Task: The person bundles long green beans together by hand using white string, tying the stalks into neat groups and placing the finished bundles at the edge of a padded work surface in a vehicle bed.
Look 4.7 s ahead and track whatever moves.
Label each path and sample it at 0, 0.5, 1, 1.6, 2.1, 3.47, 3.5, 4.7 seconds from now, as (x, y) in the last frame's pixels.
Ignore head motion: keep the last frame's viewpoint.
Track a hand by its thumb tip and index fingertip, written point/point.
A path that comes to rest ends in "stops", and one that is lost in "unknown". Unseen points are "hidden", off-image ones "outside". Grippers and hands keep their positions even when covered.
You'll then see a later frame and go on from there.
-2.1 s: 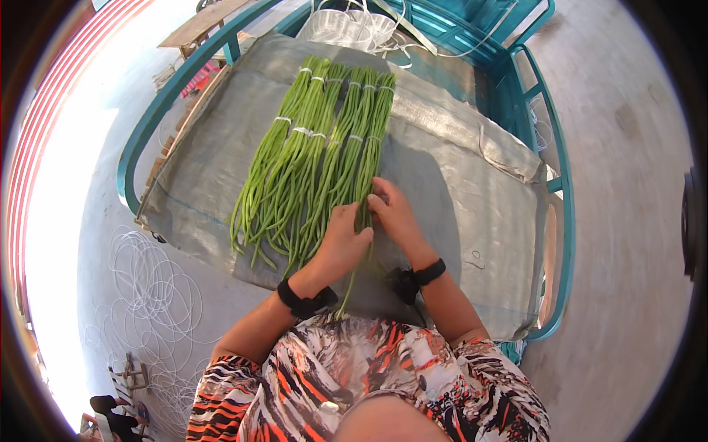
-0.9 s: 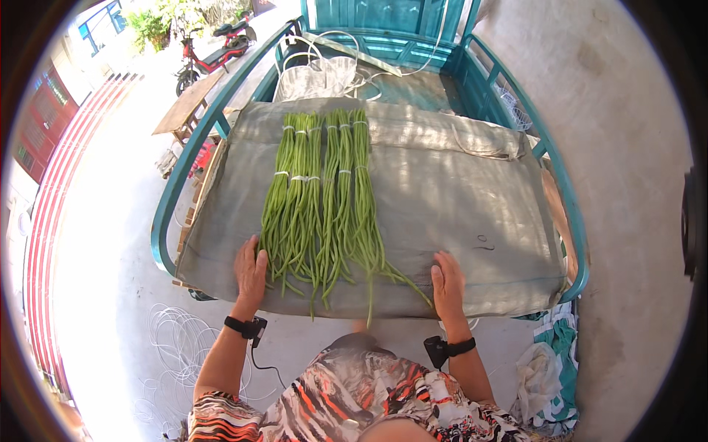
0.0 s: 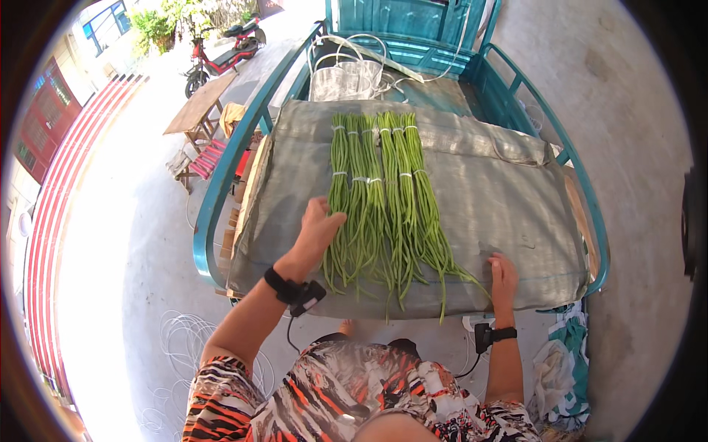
small tied bunch of green beans: (338, 190) (339, 187) (329, 182) (348, 184) (356, 180) (365, 186) (364, 186) (374, 187)
small tied bunch of green beans: (424, 190) (424, 190) (424, 190) (424, 190) (424, 190) (424, 190) (424, 190) (434, 181)
left hand: (339, 215)/(323, 199) (348, 171)/(331, 159) (342, 156)/(339, 161) (360, 151)/(345, 142) (366, 154)/(365, 156) (372, 210)/(362, 210) (371, 209)/(360, 209) (363, 193)/(361, 180)

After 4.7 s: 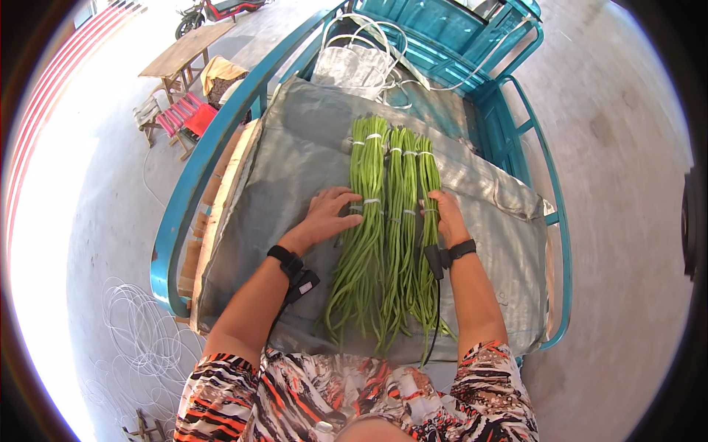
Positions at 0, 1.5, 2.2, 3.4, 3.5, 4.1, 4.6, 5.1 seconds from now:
large bundle of long green beans: (389, 221) (375, 223) (375, 223) (375, 223) (375, 223) (372, 222) (376, 223) (373, 231)
small tied bunch of green beans: (430, 215) (405, 225) (405, 225) (425, 203) (412, 207) (390, 207) (395, 212) hidden
left hand: (358, 219)/(358, 200) (355, 219)/(355, 200) (353, 218)/(355, 199) (356, 219)/(358, 201) (357, 219)/(359, 202) (356, 219)/(358, 200) (357, 215)/(359, 198) (366, 210)/(379, 196)
right hand: (431, 191)/(426, 190) (412, 238)/(425, 227) (410, 231)/(415, 227) (437, 172)/(425, 170) (416, 176)/(408, 177) (384, 184)/(389, 177) (405, 197)/(413, 186) (404, 268)/(425, 243)

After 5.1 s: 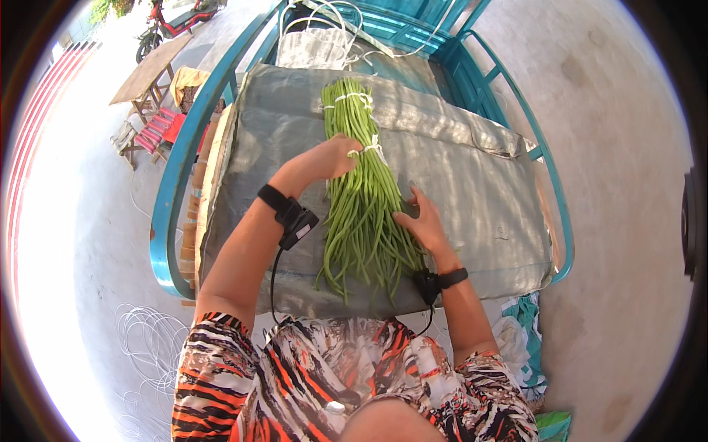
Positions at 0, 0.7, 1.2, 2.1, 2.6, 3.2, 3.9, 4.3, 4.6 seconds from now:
large bundle of long green beans: (361, 182) (364, 183) (362, 180) (349, 172) (351, 167) (377, 132) (406, 164) (455, 192) (502, 220)
white string: (374, 148) (375, 152) (528, 209) stops
left hand: (350, 164)/(360, 150) (363, 157)/(379, 147) (344, 151)/(371, 147) (353, 112)/(345, 126) (362, 111)/(347, 119) (388, 94)/(396, 101) (385, 91)/(423, 102) (481, 113)/(500, 124) (524, 152)/(530, 159)
right hand: (399, 216)/(415, 190) (399, 206)/(400, 210) (397, 215)/(400, 210) (372, 136)/(365, 146) (374, 130)/(361, 134) (392, 127)/(401, 107) (469, 175)/(421, 169) (463, 230)/(431, 226) (523, 273)/(499, 264)

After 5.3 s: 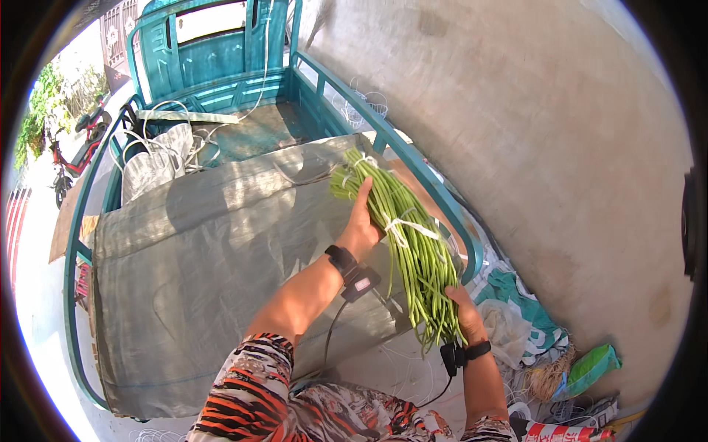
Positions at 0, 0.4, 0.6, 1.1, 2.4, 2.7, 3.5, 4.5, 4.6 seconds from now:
white string: (403, 224) (403, 224) (403, 224) (403, 224) (403, 224) (403, 224) (381, 211) (305, 166) (305, 170)
left hand: (369, 178)/(390, 183) (346, 204)/(351, 209) (310, 211)/(318, 214) (219, 279)/(207, 264) unknown
right hand: (449, 287)/(434, 278) (437, 255)/(444, 249) (446, 258)/(453, 251) (366, 294)/(371, 269) outside (292, 400)/(297, 399) (381, 217)/(383, 213) (342, 147)/(340, 149) (343, 163)/(343, 166)

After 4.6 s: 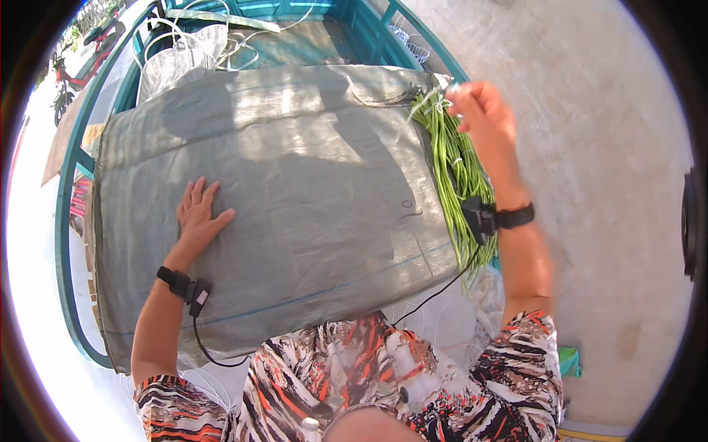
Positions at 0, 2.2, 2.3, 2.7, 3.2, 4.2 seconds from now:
white string: (436, 94) (393, 199) (393, 199) (393, 199) (393, 199) hidden
white string: hidden (452, 85) (458, 83) (455, 129) (440, 137) hidden
left hand: (230, 214)/(217, 183) (197, 222)/(194, 216) (198, 222)/(195, 216) (204, 211)/(204, 206) (201, 212)/(199, 206) (206, 201)/(207, 197)
right hand: (464, 100)/(460, 102) (485, 70)/(485, 72) (491, 65)/(492, 66) (483, 139)/(486, 139) (448, 164)/(457, 157) (482, 163)/(490, 155)

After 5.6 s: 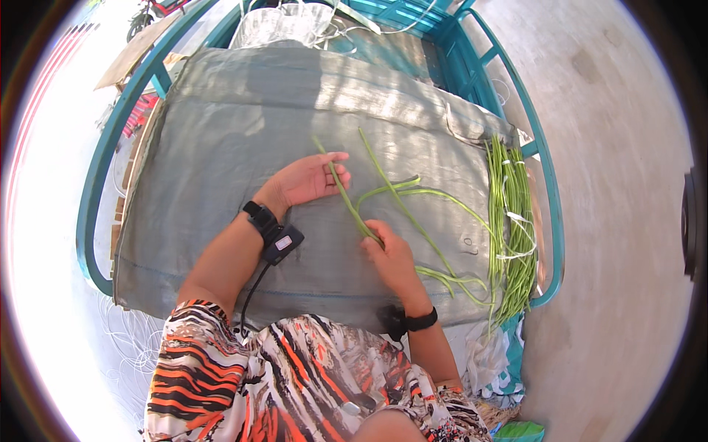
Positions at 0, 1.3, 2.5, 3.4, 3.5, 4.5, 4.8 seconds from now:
handful of loose long beans: (356, 218) (350, 208) (359, 226) (354, 225) (352, 226) (355, 217) (360, 235)
single long green bean: (404, 208) (404, 208) (404, 208) (389, 207) (383, 204) hidden hidden
left hand: (330, 153)/(349, 158) (340, 155)/(362, 162) (329, 142)/(334, 154) (333, 148)/(350, 154) (333, 148)/(351, 155) (329, 141)/(331, 157) (324, 141)/(329, 156)
right hand: (366, 241)/(367, 227) (368, 238)/(367, 223) (421, 249)/(420, 246) (392, 206)/(393, 197) (387, 200)/(383, 192) (374, 223)/(372, 217) (427, 260)/(427, 258)

